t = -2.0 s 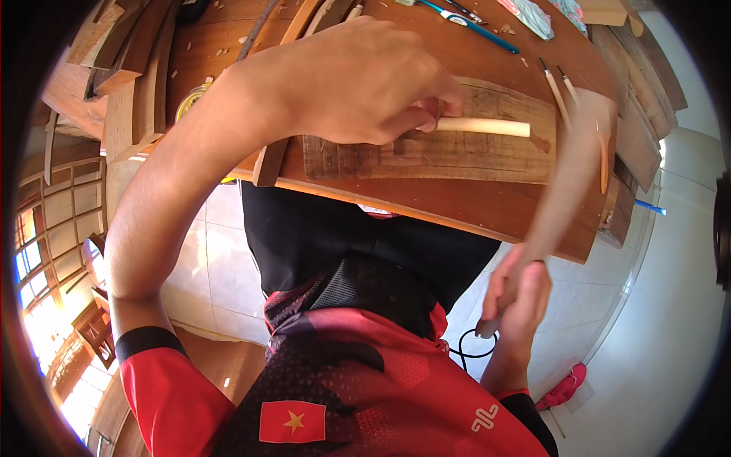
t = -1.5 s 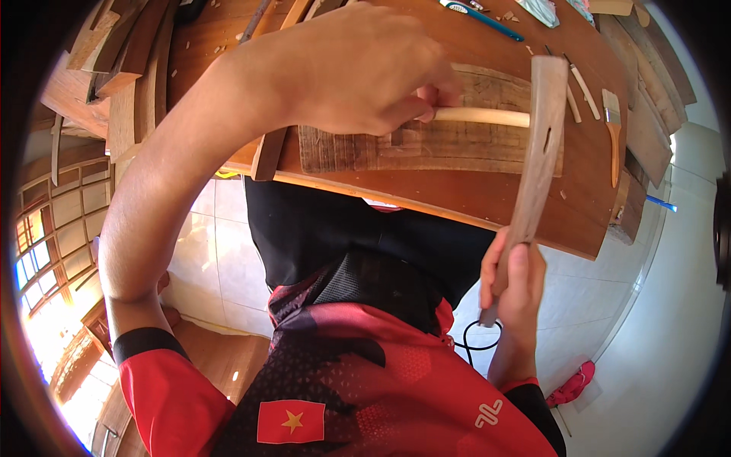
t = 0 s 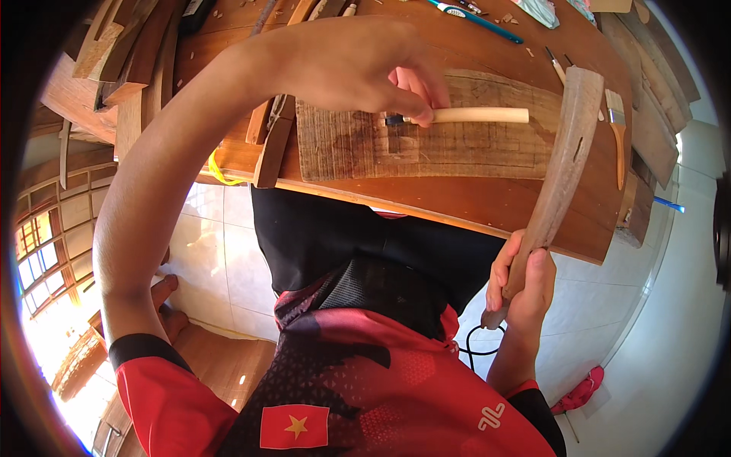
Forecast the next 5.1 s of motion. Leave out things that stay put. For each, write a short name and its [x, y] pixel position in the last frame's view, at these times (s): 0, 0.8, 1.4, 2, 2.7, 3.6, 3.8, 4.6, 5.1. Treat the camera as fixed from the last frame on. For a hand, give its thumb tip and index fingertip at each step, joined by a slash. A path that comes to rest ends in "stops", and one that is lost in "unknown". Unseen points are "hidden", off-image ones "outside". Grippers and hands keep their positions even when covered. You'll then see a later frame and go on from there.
carving chisel with pale wooden handle: [463, 114] [463, 101] [463, 115] [456, 122] [433, 56] [304, 118] [307, 119] [392, 64] [331, 124]
long wooden mallet stick with slot: [554, 197] [562, 187] [568, 210] [518, 216] [539, 210] [390, 38] [393, 37] [568, 102] [568, 130]
left hand: [429, 111]/[432, 106] [426, 104]/[422, 103] [424, 110]/[415, 104] [417, 113]/[411, 106] [407, 88]/[393, 75] [317, 157]/[324, 108] [319, 162]/[326, 107] [383, 107]/[380, 87] [346, 128]/[346, 108]
right hand: [545, 244]/[508, 255] [553, 240]/[518, 242] [547, 251]/[512, 257] [522, 256]/[489, 269] [536, 253]/[499, 257] [395, 126]/[419, 98] [386, 127]/[407, 94] [500, 149]/[523, 149] [502, 182]/[521, 182]

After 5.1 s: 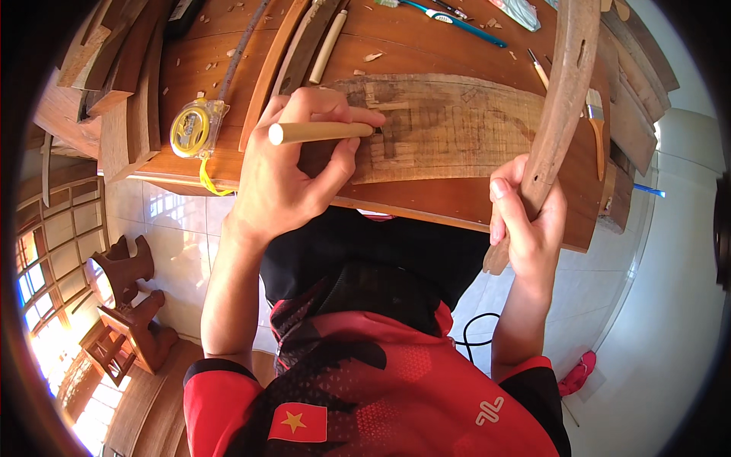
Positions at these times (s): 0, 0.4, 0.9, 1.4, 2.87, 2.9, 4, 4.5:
carving chisel with pale wooden handle: [327, 131] [328, 148] [403, 112] [432, 111] [457, 112] [456, 113] [448, 128] [446, 127]
long wooden mallet stick with slot: [553, 131] [551, 133] [554, 153] [555, 144] [544, 186] [527, 187] [511, 194] [529, 216]
left hand: [342, 135]/[342, 116] [342, 139]/[345, 127] [375, 128]/[390, 106] [379, 128]/[403, 106] [420, 116]/[415, 107] [421, 116]/[414, 106] [430, 124]/[416, 112] [423, 125]/[416, 111]
right hand: [492, 182]/[510, 181] [491, 184]/[509, 181] [542, 256]/[538, 211] [549, 257]/[552, 238] [558, 229]/[520, 234] [553, 229]/[516, 234] [529, 230]/[491, 235] [526, 240]/[486, 247]

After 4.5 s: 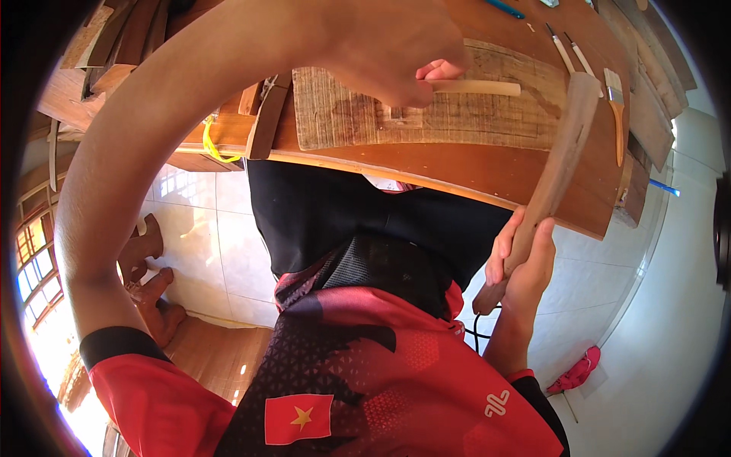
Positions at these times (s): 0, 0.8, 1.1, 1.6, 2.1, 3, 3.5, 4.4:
carving chisel with pale wooden handle: [463, 87] [461, 77] [392, 69] [243, 77] [291, 118] [283, 101] [282, 98] [510, 119]
long wooden mallet stick with slot: [548, 192] [556, 185] [550, 172] [471, 64] [433, 36] [370, 23] [353, 24] [577, 64]
left hand: [438, 82]/[430, 71] [412, 78]/[409, 62] [361, 92]/[376, 77] [286, 80]/[290, 61] [301, 128]/[310, 116] [295, 120]/[304, 107] [293, 117]/[303, 108] [397, 103]/[413, 76]
right hand: [545, 218]/[502, 223] [560, 217]/[512, 217] [559, 209]/[507, 211] [440, 140]/[453, 110] [403, 114]/[421, 90] [389, 87]/[409, 57] [399, 87]/[395, 45] [487, 108]/[515, 121]

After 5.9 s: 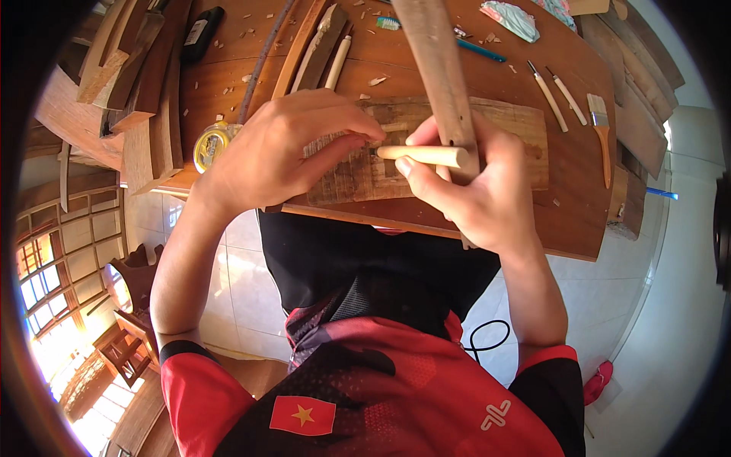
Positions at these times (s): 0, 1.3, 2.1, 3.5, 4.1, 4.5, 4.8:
carving chisel with pale wooden handle: [417, 154] [425, 141] [420, 139] [321, 135] [359, 133] [332, 132] [310, 131]
long wooden mallet stick with slot: [449, 97] [463, 89] [424, 87] [390, 83] [376, 104] [381, 129] [390, 93]
left hand: [351, 142]/[370, 132] [359, 125]/[380, 112] [401, 148]/[403, 123] [301, 135]/[311, 126] [350, 147]/[354, 124] [336, 136]/[333, 119] [284, 133]/[300, 117]
right hand: [409, 164]/[418, 149] [413, 154]/[424, 138] [411, 157]/[417, 112] [414, 157]/[425, 143] [425, 199]/[446, 154] [432, 205]/[447, 173] [406, 158]/[426, 140]

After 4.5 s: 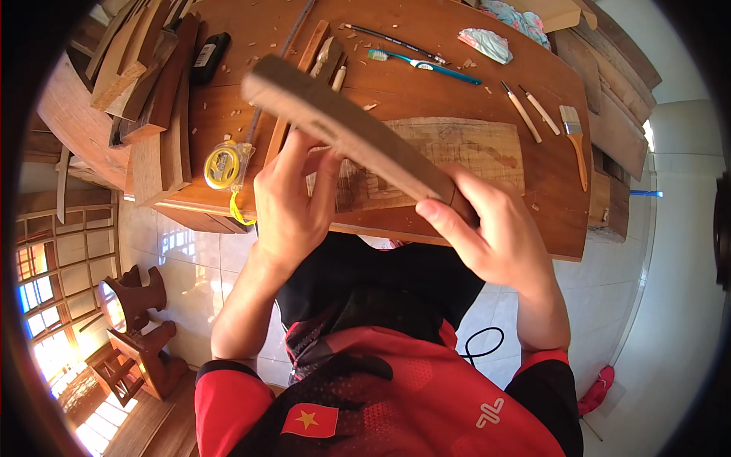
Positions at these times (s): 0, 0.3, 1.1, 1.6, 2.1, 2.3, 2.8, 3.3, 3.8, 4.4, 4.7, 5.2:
carving chisel with pale wooden handle: [335, 148] [317, 148] [317, 154] [330, 148] [334, 130] [336, 130] [361, 107] [365, 102] stops
long wooden mallet stick with slot: [377, 146] [382, 117] [473, 86] [455, 115] [463, 122] [464, 117] [463, 116] [448, 123] [460, 108] [479, 44] [494, 27] [497, 28]
left hand: [339, 153]/[336, 138] [294, 149]/[307, 136] [296, 157]/[306, 143] [317, 150]/[323, 122] [343, 146]/[327, 101] [345, 145]/[327, 89] [357, 118]/[359, 72] [363, 112]/[364, 75] [368, 110]/[372, 78] [369, 113]/[374, 80] [371, 114]/[375, 80] [367, 117]/[366, 83]
right hand: [422, 208]/[433, 183] [398, 173]/[414, 157] [428, 102]/[429, 88] [436, 148]/[436, 127] [440, 154]/[441, 140] [441, 153]/[442, 140] [441, 150]/[442, 142] [443, 149]/[441, 132] [454, 131]/[456, 99] [469, 59]/[464, 39] [462, 45]/[457, 33] [480, 44]/[472, 26]

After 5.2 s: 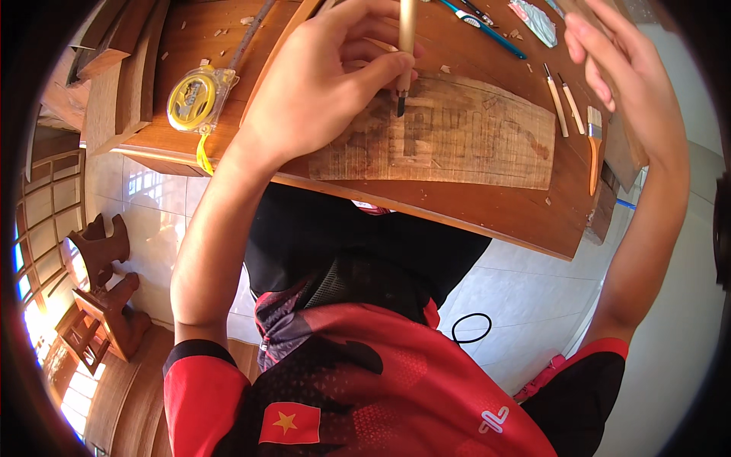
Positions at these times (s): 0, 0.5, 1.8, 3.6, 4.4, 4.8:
carving chisel with pale wooden handle: [407, 43] [375, 61] [391, 92] [395, 87] [463, 95] [482, 111]
long wooden mallet stick with slot: [583, 16] [566, 94] [560, 110] [577, 119] [592, 138] [568, 152]
left hand: [402, 57]/[405, 18] [387, 93]/[366, 41] [386, 111]/[387, 64] [386, 109]/[400, 74] [432, 111]/[468, 83] [468, 112]/[492, 90]
right hand: [565, 23]/outside [566, 125]/[561, 92] [563, 145]/[565, 93] [580, 185]/[586, 131] [566, 221]/[579, 174] [549, 219]/[547, 176]

